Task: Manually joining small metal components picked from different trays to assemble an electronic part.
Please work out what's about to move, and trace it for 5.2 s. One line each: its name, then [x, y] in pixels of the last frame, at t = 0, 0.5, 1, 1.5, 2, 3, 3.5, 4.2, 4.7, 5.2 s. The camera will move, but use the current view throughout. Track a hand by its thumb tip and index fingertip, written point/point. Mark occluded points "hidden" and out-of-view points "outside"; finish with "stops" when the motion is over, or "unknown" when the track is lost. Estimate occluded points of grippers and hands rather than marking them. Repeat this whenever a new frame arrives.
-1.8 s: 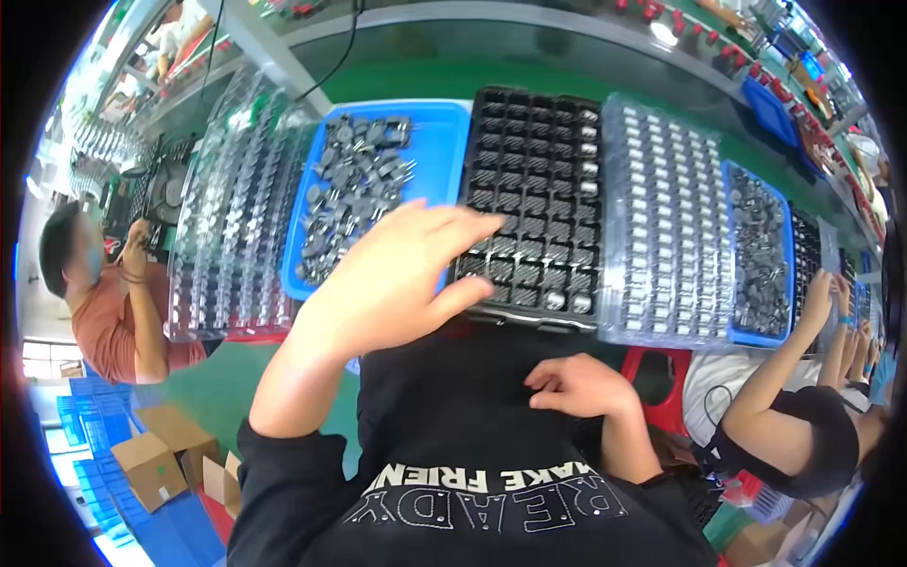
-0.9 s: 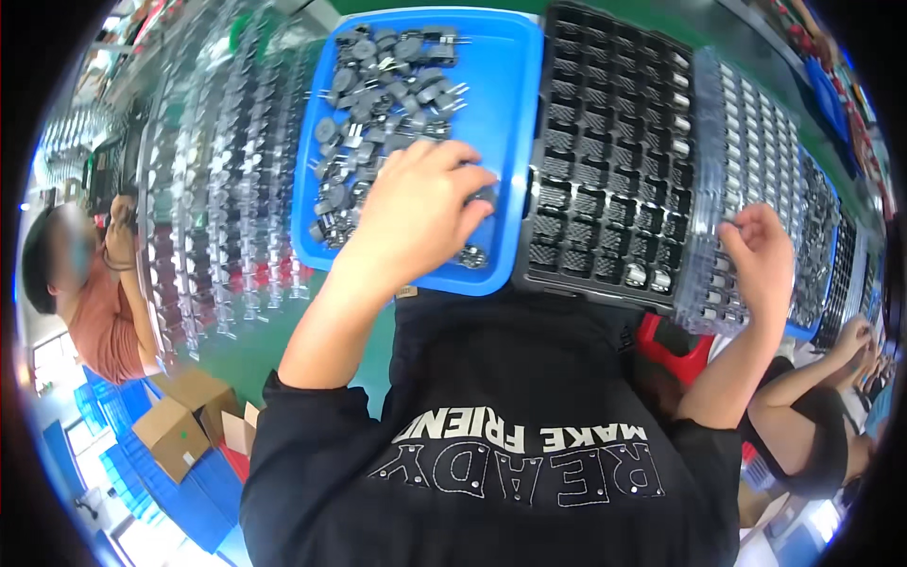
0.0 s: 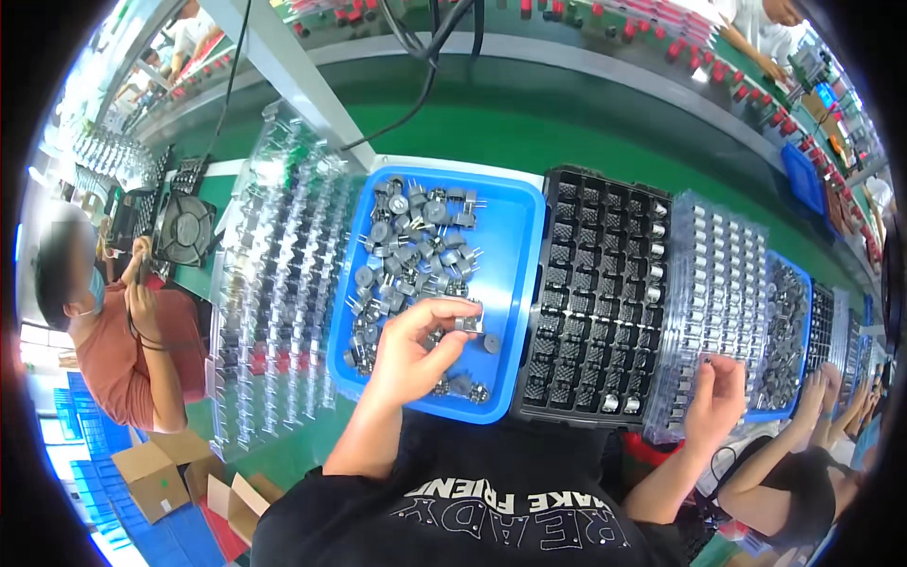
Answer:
gray pronged plastic base: [469, 323] [535, 357] [544, 375] [535, 388] [549, 402] [643, 356] stops
small silver metal cylinder: [706, 359] [576, 371] [556, 388] [548, 398] [560, 403] [648, 357] stops
gray pronged plastic base: hidden hidden hidden hidden hidden hidden [480, 320] [524, 327] [552, 356] [542, 378]
small silver metal cylinder: hidden hidden hidden hidden hidden hidden [696, 339] [678, 344] [564, 370] [553, 388]
left hand: [459, 334]/[471, 308] [521, 369]/[542, 323] [532, 391]/[550, 350] [527, 401]/[542, 362] [545, 418]/[546, 371] [459, 360]/[478, 337] [463, 346]/[467, 338] [525, 336]/[534, 296] [554, 381]/[571, 335] [548, 398]/[560, 359]
right hand: [707, 363]/[709, 357] [568, 384]/[582, 359] [533, 413]/[563, 373] [531, 414]/[554, 379] [565, 413]/[574, 407] [714, 322]/[715, 319] [689, 343]/[696, 334] [677, 358]/[681, 346] [563, 387]/[585, 362] [552, 402]/[571, 377]

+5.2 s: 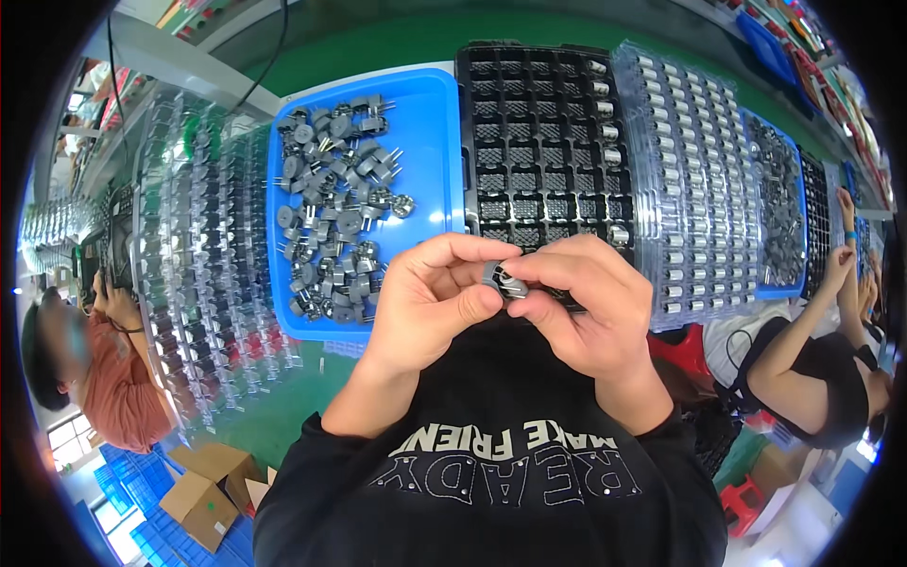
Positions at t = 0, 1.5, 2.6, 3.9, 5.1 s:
gray pronged plastic base: [496, 276] [619, 236] stops
small silver metal cylinder: [513, 286] [625, 236] stops
gray pronged plastic base: hidden hidden hidden [494, 261] [605, 109]
small silver metal cylinder: hidden hidden [694, 243] [512, 277] [611, 109]
gray pronged plastic base: hidden hidden [434, 250] hidden [420, 234]
left hand: [499, 297]/[505, 246] [429, 266]/[421, 239] [406, 241]/[406, 213] [483, 295]/[491, 222] [423, 253]/[424, 228]
right hand: [505, 301]/[520, 264] [682, 252]/[698, 236] [685, 247]/[688, 235] [497, 293]/[518, 245] [670, 175]/[687, 171]

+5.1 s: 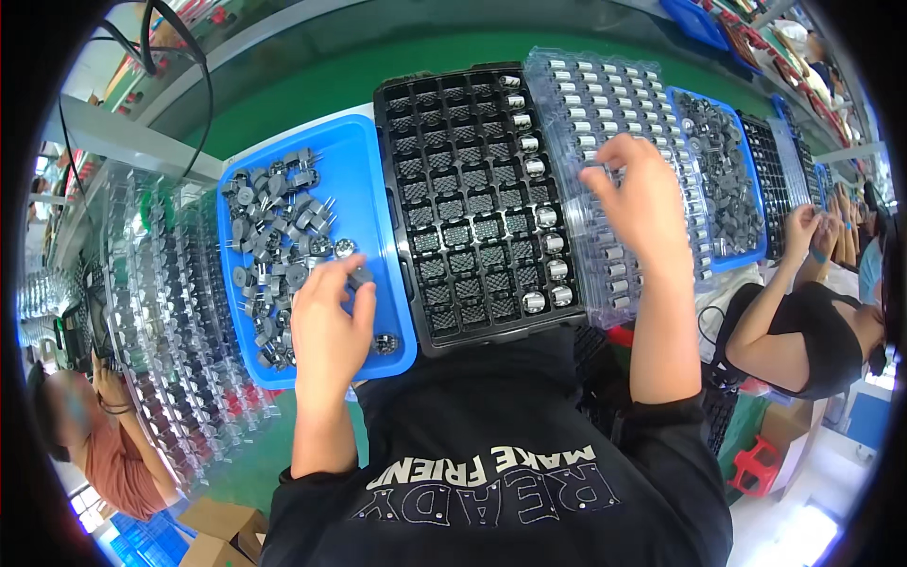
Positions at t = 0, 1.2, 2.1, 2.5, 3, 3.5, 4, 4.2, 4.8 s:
gray pronged plastic base: [359, 278] [401, 269] [401, 296] [395, 315] [413, 321] [474, 258] [529, 203] stops
small silver metal cylinder: hidden [464, 274] [410, 309] [412, 322] [424, 318] [484, 256] [536, 203] stops
left hand: [365, 296]/[362, 272] [407, 288]/[412, 239] [409, 324]/[423, 262] [406, 335]/[419, 279] [430, 347]/[416, 296] [353, 266]/[349, 235] [333, 275]/[323, 250] [332, 285]/[321, 254] [337, 283]/[320, 240]
right hand: [592, 173]/[609, 165] [478, 284]/[473, 254] [421, 330]/[424, 279] [421, 336]/[420, 292] [445, 327]/[453, 318] [557, 187]/[552, 182] [628, 184]/[638, 167] [597, 188]/[614, 178] [615, 190]/[608, 178]

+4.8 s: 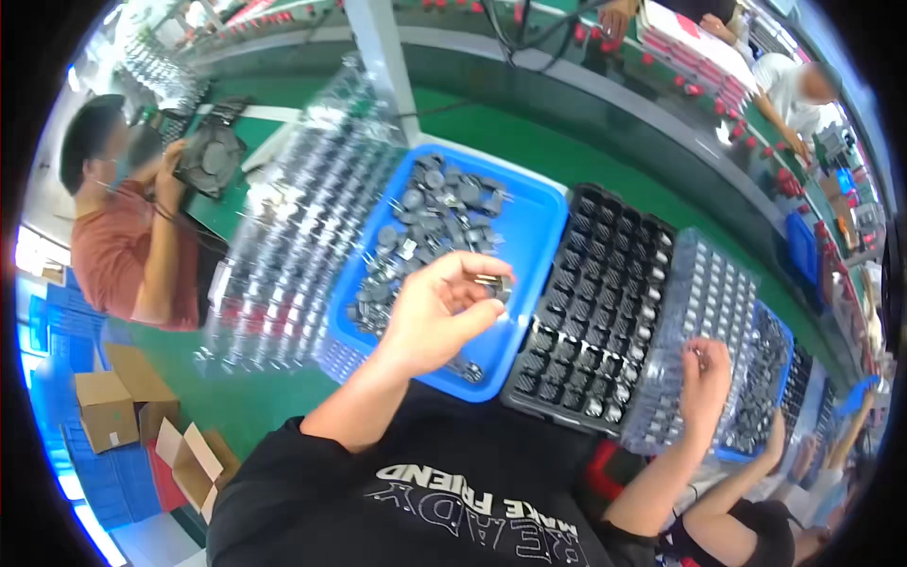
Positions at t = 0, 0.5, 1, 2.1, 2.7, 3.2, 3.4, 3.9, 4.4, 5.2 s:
gray pronged plastic base: [496, 286] [553, 337] [558, 349] [623, 383] [601, 388] stops
small silver metal cylinder: [699, 354] [573, 352] [560, 365] [628, 387] [606, 389] stops
gray pronged plastic base: [472, 373] hidden hidden [469, 367] [458, 333] [519, 351] [515, 358] [523, 357] [552, 363] [568, 406]
small silver metal cylinder: hidden hidden hidden hidden hidden hidden hidden [704, 361] [559, 375] [574, 410]
left hand: [491, 307]/[501, 268] [546, 354]/[565, 314] [543, 347]/[566, 327] [456, 376]/[475, 352] [458, 348]/[476, 327] [502, 366]/[537, 329] [498, 360]/[535, 336] [513, 352]/[531, 346] [541, 353]/[560, 337] [470, 396]/[486, 359]
right hand: [688, 364]/[688, 353] [565, 366]/[580, 345] [536, 383]/[571, 355] [633, 396]/[638, 395] [689, 371]/[703, 369] [706, 364]/[711, 363] [705, 360]/[710, 361] [704, 369]/[708, 361] [549, 384]/[572, 363] [575, 418]/[584, 417]

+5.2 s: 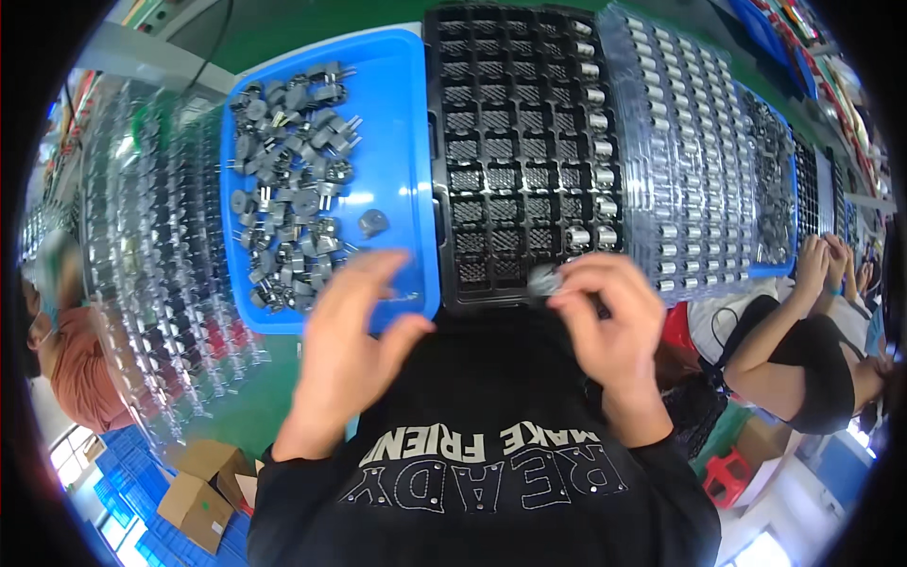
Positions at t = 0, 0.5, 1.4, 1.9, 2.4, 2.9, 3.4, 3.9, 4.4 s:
gray pronged plastic base: hidden [357, 295] [361, 233] [371, 247] [436, 267] [435, 288] [512, 274] [498, 283] [498, 283]
small silver metal cylinder: hidden hidden hidden [672, 229] [456, 281] [451, 292] [522, 276] [505, 282] [505, 282]
gray pronged plastic base: [373, 223] [373, 223] [373, 223] [373, 223] [373, 223] [373, 223] [373, 223] [354, 231] [380, 237]
left hand: [418, 325]/[406, 274] [371, 293]/[362, 267] [362, 242]/[373, 212] [392, 260]/[421, 217] [453, 284]/[461, 225] [453, 313]/[452, 255] [380, 247]/[376, 199] [359, 239]/[365, 211] [382, 256]/[380, 213]
right hand: [560, 294]/[570, 289] [599, 269]/[605, 251] [676, 234]/[679, 227] [674, 232]/[675, 216] [468, 287]/[478, 252] [456, 304]/[470, 274] [530, 288]/[533, 281] [659, 137]/[676, 131] [669, 131]/[671, 124]

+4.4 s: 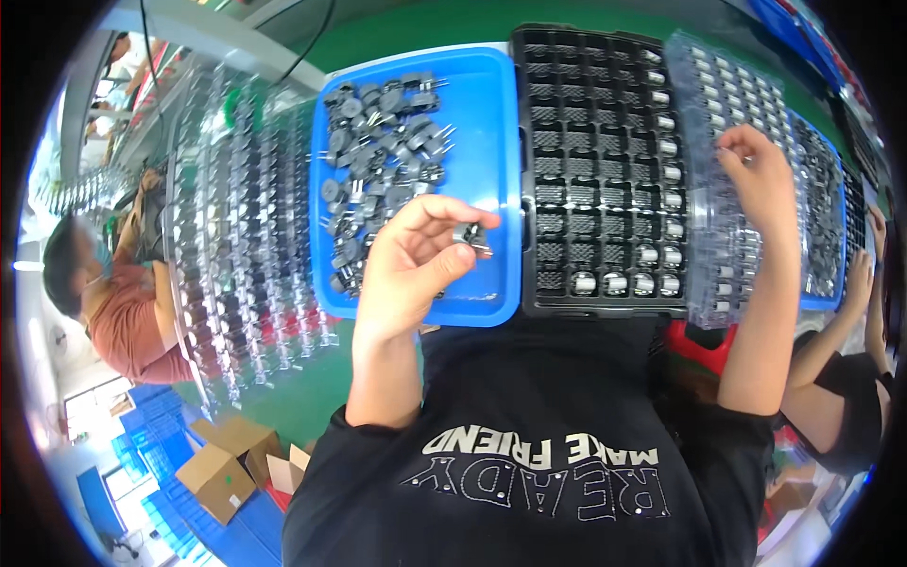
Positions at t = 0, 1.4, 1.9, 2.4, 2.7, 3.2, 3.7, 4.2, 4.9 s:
gray pronged plastic base: [471, 235] [512, 280] [505, 273] [567, 278] [598, 249] [580, 262] [561, 275] [541, 289] hidden
small silver metal cylinder: hidden [517, 288] [513, 278] [571, 284] [606, 252] [586, 264] [567, 276] [548, 287] hidden
gray pronged plastic base: hidden hidden hidden hidden hidden hidden [412, 237] [442, 240] [496, 289]
small silver metal cylinder: hidden hidden hidden hidden hidden hidden hidden [753, 205] [515, 301]
left hand: [471, 252]/[470, 214] [523, 304]/[533, 251] [521, 299]/[528, 249] [574, 297]/[571, 260] [435, 286]/[424, 242] [441, 266]/[438, 226] [425, 232]/[423, 220] [453, 256]/[451, 220] [492, 308]/[502, 256]
right hand: [725, 156]/[727, 150] [524, 314]/[537, 267] [516, 316]/[532, 267] [593, 280]/[596, 274] [613, 251]/[618, 251] [525, 295]/[535, 291] [730, 214]/[748, 207] [759, 210]/[757, 199] [516, 313]/[521, 276]

